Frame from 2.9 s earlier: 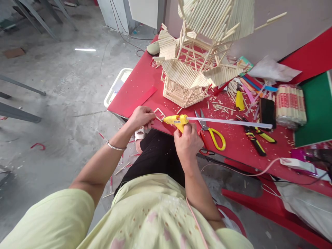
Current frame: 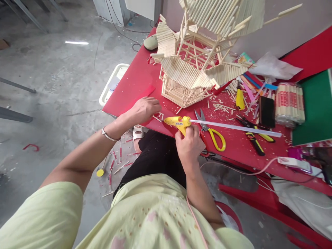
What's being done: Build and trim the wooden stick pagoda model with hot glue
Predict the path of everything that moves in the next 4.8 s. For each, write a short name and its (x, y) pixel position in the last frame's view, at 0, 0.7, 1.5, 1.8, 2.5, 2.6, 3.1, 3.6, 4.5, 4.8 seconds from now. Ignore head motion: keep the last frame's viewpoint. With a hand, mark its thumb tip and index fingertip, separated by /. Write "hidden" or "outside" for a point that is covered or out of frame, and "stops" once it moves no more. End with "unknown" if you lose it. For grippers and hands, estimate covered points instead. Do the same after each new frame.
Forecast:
yellow hot glue gun: (180, 122) (180, 122) (180, 122) (180, 122) (179, 121) (180, 121) (193, 124) (215, 132) stops
left hand: (158, 111)/(158, 114) (158, 119)/(159, 117) (159, 121)/(160, 117) (159, 119)/(160, 117) stops
right hand: (182, 130)/(186, 126) (183, 130)/(186, 126) (182, 129)/(185, 126) (182, 129)/(185, 126) (181, 129)/(185, 125) (181, 129)/(185, 125) (186, 132)/(195, 129) (191, 130)/(190, 125) (164, 116)/(159, 116) (164, 116)/(159, 116)

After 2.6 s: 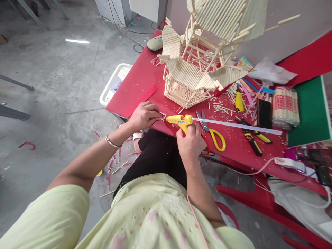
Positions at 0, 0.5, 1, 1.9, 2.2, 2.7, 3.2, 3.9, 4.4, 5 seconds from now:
yellow hot glue gun: (182, 121) (195, 124) (216, 132) stops
right hand: (183, 128)/(187, 125) (187, 131)/(196, 128) (194, 130)/(192, 125) (166, 116)/(162, 115) stops

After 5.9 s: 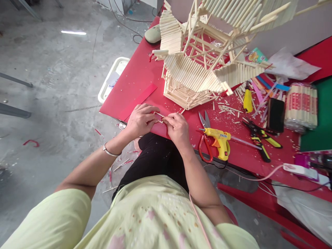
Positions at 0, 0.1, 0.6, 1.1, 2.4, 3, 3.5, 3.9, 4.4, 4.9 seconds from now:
left hand: (159, 119)/(159, 121) (159, 119)/(159, 121) (159, 119)/(160, 121) (159, 119)/(160, 121) (159, 119)/(159, 121) (159, 120)/(161, 120) (154, 120)/(161, 118) (150, 121)/(159, 108) (149, 120)/(159, 110) (149, 111)/(155, 113)

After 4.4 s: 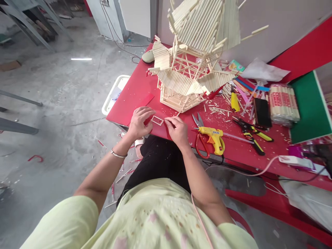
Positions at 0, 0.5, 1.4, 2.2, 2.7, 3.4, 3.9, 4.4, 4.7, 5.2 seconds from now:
yellow hot glue gun: (213, 136) (213, 136) (213, 134) (194, 131) (169, 123) stops
left hand: (149, 124)/(157, 114) (149, 116)/(154, 116) (152, 115)/(156, 119) stops
right hand: (166, 120)/(163, 119) (166, 121)/(163, 120) (213, 142)/(218, 134) (189, 140)/(190, 134) (165, 128)/(171, 124) stops

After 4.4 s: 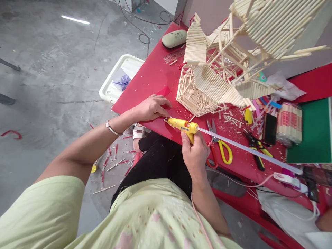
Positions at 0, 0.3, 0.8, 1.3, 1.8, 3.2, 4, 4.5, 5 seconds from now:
yellow hot glue gun: (185, 127) (185, 127) (186, 127) (186, 126) (186, 126) (185, 127) (184, 128) (223, 139) (222, 144)
right hand: (182, 134)/(188, 130) (182, 134)/(188, 131) (183, 133)/(189, 131) (182, 131)/(189, 132) (183, 131)/(189, 131) (186, 133)/(189, 132) (183, 132)/(189, 131) (217, 143)/(216, 149) (177, 135)/(177, 131)

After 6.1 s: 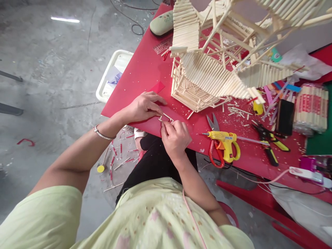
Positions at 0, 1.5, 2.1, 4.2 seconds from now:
yellow hot glue gun: (225, 140) (225, 140) (225, 140) (234, 139)
right hand: (165, 125)/(163, 123) (165, 124)/(162, 124) (165, 124)/(163, 121) (231, 150)/(238, 143)

